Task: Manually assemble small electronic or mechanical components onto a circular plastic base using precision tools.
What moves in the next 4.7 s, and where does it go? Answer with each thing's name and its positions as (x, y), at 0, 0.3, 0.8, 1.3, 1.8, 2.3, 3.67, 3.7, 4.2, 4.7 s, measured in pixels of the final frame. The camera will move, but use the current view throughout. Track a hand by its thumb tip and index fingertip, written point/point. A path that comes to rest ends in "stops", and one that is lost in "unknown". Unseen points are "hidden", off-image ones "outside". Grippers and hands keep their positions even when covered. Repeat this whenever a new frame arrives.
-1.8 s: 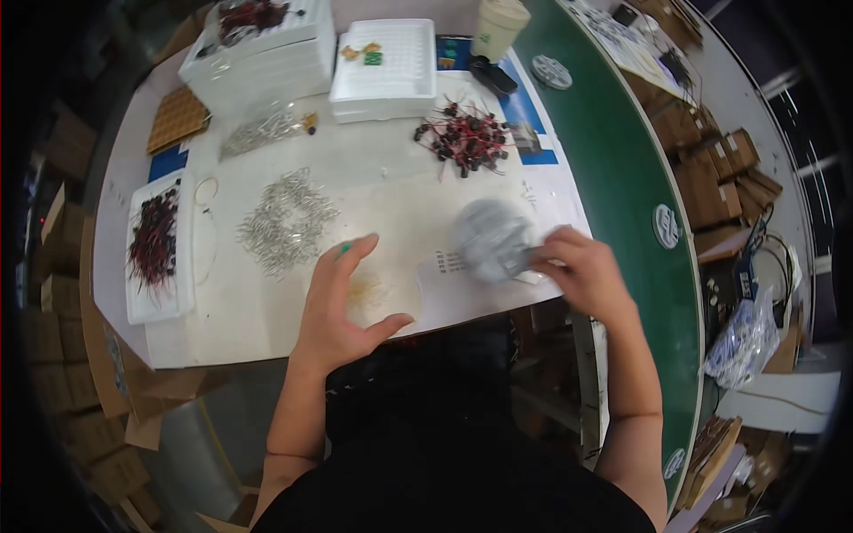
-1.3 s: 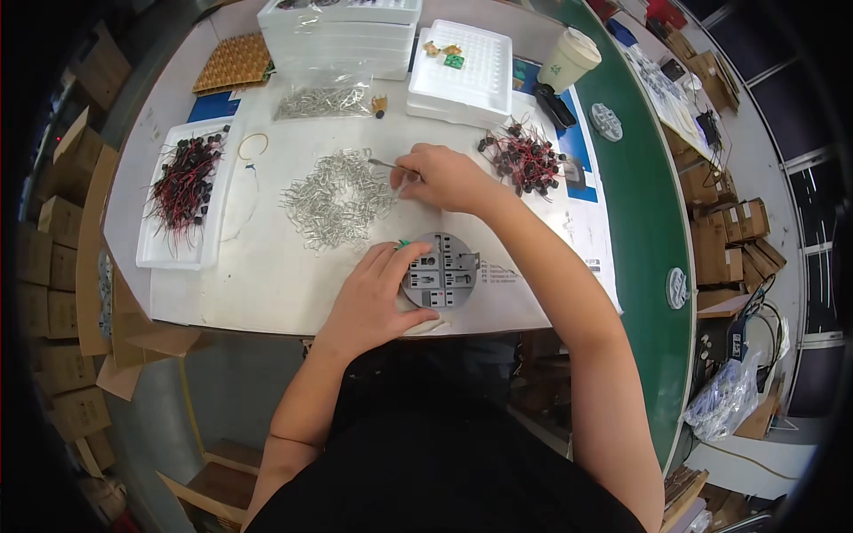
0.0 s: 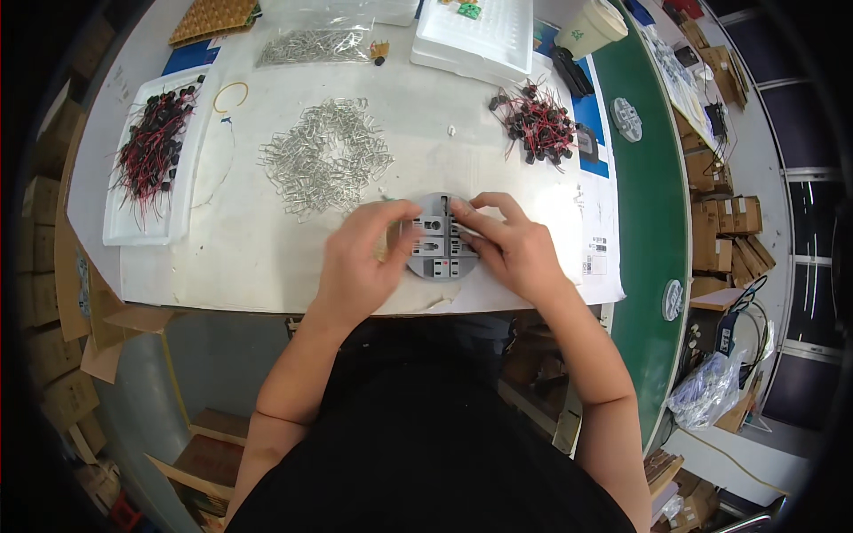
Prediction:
round gray plastic base: (441, 237) (426, 242) (426, 246) (427, 246) (437, 245) (468, 246) (449, 236) (448, 236) (455, 242) (444, 233)
thin metal hand tool: hidden (455, 235) (451, 245) (504, 207) (555, 163) (511, 222) (464, 255) (473, 256) (523, 240) (513, 231)
small green terminal block: hidden (376, 207) (434, 213) (440, 209) (449, 213) (464, 210) (464, 210) (464, 210) (464, 210) hidden
black buzzer with red and black wires: hidden hidden hidden hidden (544, 167) (507, 221) (469, 246) (469, 246) hidden hidden
left hand: (424, 245)/(412, 199) (386, 214)/(393, 196) (425, 217)/(435, 199) (437, 223)/(444, 202) (445, 226)/(456, 195) (498, 235)/(510, 186) (449, 260)/(451, 245) (450, 259)/(451, 244) (452, 265)/(458, 230) (440, 286)/(433, 215)
right hand: (472, 238)/(453, 208) (460, 245)/(444, 213) (455, 253)/(456, 220) (486, 212)/(492, 185) (546, 176)/(552, 164) (510, 230)/(513, 207) (484, 255)/(488, 256) (487, 250)/(490, 254) (517, 231)/(477, 246) (524, 228)/(533, 244)

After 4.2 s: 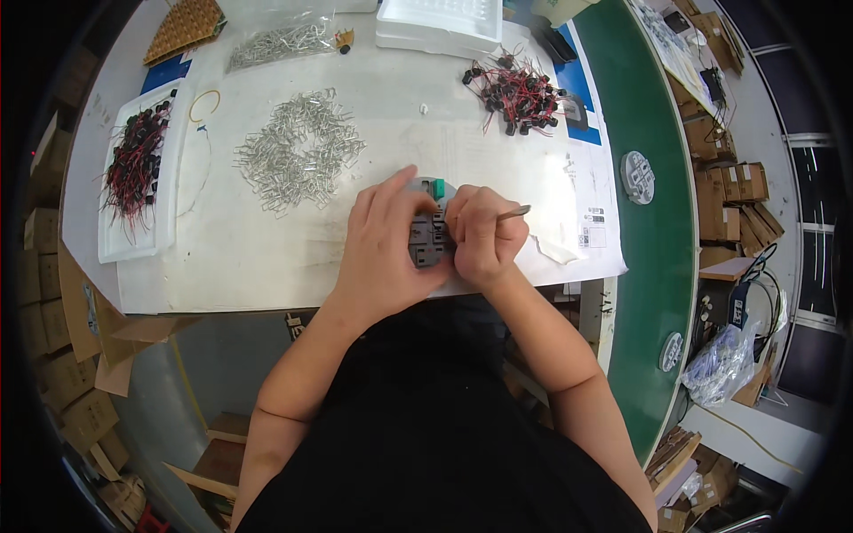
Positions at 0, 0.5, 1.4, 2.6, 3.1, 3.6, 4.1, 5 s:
round gray plastic base: (431, 224) (424, 214) (431, 218) (419, 225) (495, 223) (683, 290) stops
round gray plastic base: (637, 177) (637, 177) (637, 177) (637, 177) (637, 177) (637, 177) (598, 234) (434, 227)
thin metal hand tool: (504, 216) (495, 208) (433, 232) (427, 234) (404, 291) (701, 229) (648, 199) (379, 122)
small green terminal block: hidden hidden hidden hidden hidden (375, 215) (391, 199) hidden
left hand: (437, 249)/(439, 212) (424, 272)/(407, 198) (426, 281)/(403, 180) (424, 282)/(407, 181) (378, 234)/(385, 208) (372, 217)/(385, 203) (405, 235)/(399, 191) (410, 272)/(409, 199)
right hand: (494, 206)/(457, 227) (505, 203)/(519, 221) (439, 239)/(464, 239) (452, 241)/(464, 241) (427, 268)/(435, 229) (685, 223)/(686, 236) (598, 272)/(603, 263) (391, 138)/(397, 134)

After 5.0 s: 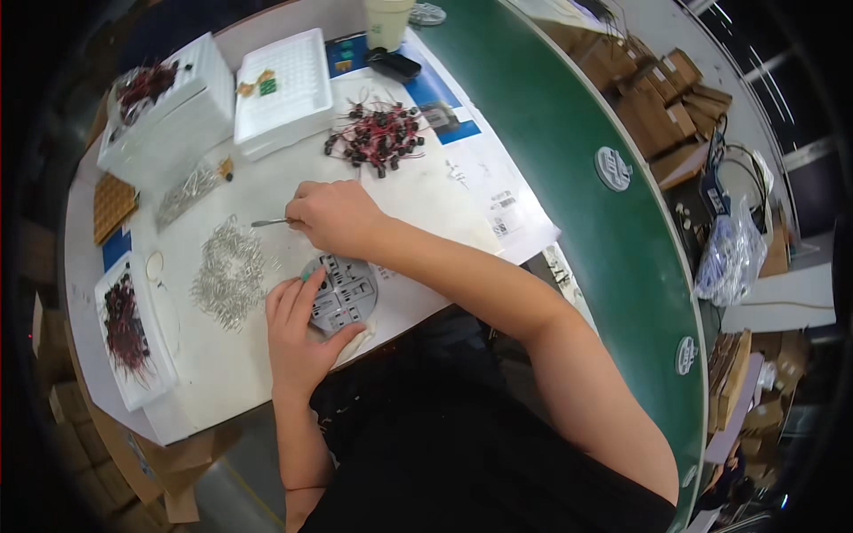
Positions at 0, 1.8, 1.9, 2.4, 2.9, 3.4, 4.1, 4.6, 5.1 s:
round gray plastic base: (339, 293) (350, 279) (351, 278) (350, 284) (348, 284) (348, 284) (349, 283) (346, 287) (357, 286)
thin metal hand tool: (280, 221) (350, 214) (354, 213) (369, 258) (363, 260) (366, 264) (362, 264) (382, 315) (374, 316)
small green terminal block: hidden (312, 263) (313, 261) (311, 260) (311, 260) (312, 264) (312, 265) (309, 270) (337, 253)
left hand: (358, 331)/(324, 275) (376, 314)/(327, 256) (376, 315)/(327, 256) (373, 320)/(326, 255) (373, 322)/(327, 257) (372, 323)/(328, 259) (372, 322)/(327, 259) (329, 283)/(309, 256) (341, 266)/(338, 246)
right hand: (295, 230)/(299, 223) (351, 238)/(363, 233) (353, 240)/(364, 235) (373, 258)/(350, 251) (373, 263)/(347, 253) (378, 256)/(353, 253) (376, 260)/(352, 252) (371, 291)/(353, 271) (366, 290)/(352, 272)

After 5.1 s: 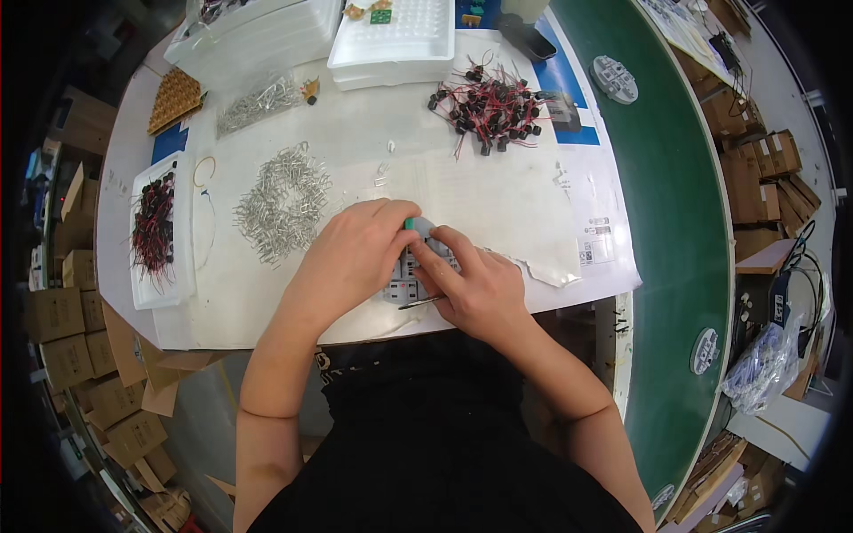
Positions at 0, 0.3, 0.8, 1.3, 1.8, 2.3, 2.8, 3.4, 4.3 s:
round gray plastic base: (418, 264) (410, 264) (414, 263) (401, 270) (401, 270) (406, 261) (410, 264) (404, 265) (406, 257)
thin metal hand tool: (426, 301) (515, 167) (513, 177) (509, 192) (493, 238) hidden hidden (556, 306) (421, 263)
black buzzer with red and black wires: hidden hidden (516, 154) (457, 199) (443, 220) (433, 268) (437, 269) hidden hidden
left hand: (409, 237)/(412, 216) (410, 241)/(411, 218) (423, 242)/(417, 208) (439, 214)/(437, 187) (427, 228)/(430, 228) (402, 271)/(395, 268) (418, 298)/(406, 236) (424, 284)/(413, 214) (419, 309)/(391, 209)
right hand: (426, 270)/(418, 248) (503, 175)/(503, 160) (520, 159)/(526, 150) (467, 187)/(455, 186) (445, 232)/(438, 213) (451, 270)/(446, 259) (450, 293)/(449, 279) (510, 297)/(497, 269) (426, 266)/(451, 266)

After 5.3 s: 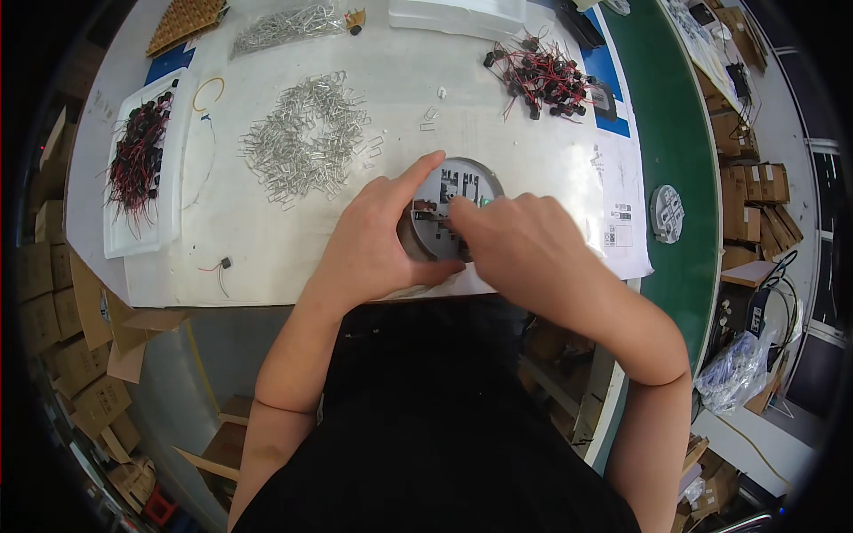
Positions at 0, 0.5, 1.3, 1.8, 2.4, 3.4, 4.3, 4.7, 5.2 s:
round gray plastic base: (456, 209) (453, 211) (473, 207) (705, 151) (709, 218) stops
round gray plastic base: (666, 213) (666, 213) (666, 213) (666, 213) (670, 296) (475, 200) (458, 208) stops
thin metal hand tool: (443, 219) (441, 222) hidden hidden hidden (401, 100) (496, 134) (497, 135) (488, 187)
small green terminal block: hidden hidden hidden hidden (428, 192) (344, 224) (420, 169) stops
left hand: (448, 268)/(443, 156) (448, 269)/(442, 158) (421, 240)/(418, 194) (404, 193)/(419, 167) (345, 180)/(341, 165) (344, 225)/(354, 203) (462, 263)/(434, 185) (465, 262)/(438, 187) (458, 263)/(435, 188)
right hand: (483, 238)/(487, 235) (483, 239)/(481, 233) (453, 271)/(455, 229) (706, 164)/(712, 170) (640, 294)/(671, 262) (425, 130)/(428, 124) (472, 160)/(486, 169) (473, 158)/(485, 169) (480, 186)/(490, 167)

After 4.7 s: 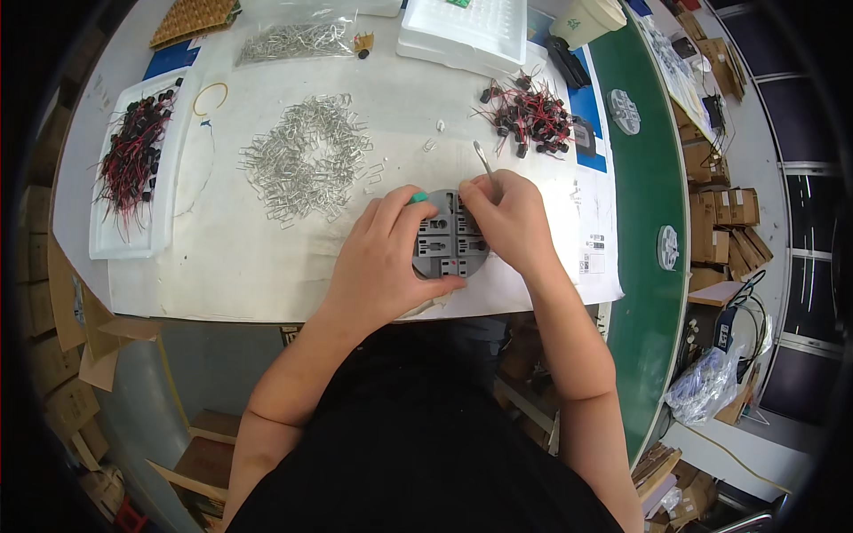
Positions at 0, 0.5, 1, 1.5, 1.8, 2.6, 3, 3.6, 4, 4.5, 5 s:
round gray plastic base: (448, 236) (447, 238) (428, 244) (423, 242) (427, 242) (429, 243) (431, 247) (414, 241) stops
thin metal hand tool: (486, 167) (476, 215) (464, 267) (465, 269) (462, 269) (462, 268) (465, 267) (422, 143) (471, 154) (514, 148) (512, 158)
small green terminal block: (418, 197) (416, 199) (418, 199) (412, 202) (447, 204) (459, 206) (451, 206) (439, 206) (431, 206) stops
left hand: (452, 284)/(431, 213) (446, 286)/(430, 214) (437, 294)/(426, 218) (400, 210)/(405, 193) (422, 215)/(435, 193) (443, 220)/(454, 202) (450, 230)/(458, 210) (439, 289)/(438, 201) (440, 287)/(430, 192) (438, 285)/(430, 194) (430, 285)/(424, 191)
right hand: (463, 187)/(472, 198) (470, 214)/(480, 196) (460, 240)/(457, 219) (460, 237)/(466, 209) (458, 237)/(467, 211) (459, 234)/(468, 208) (464, 234)/(468, 212) (433, 151)/(432, 142) (468, 165)/(473, 155) (505, 153)/(514, 148) (501, 168)/(515, 160)

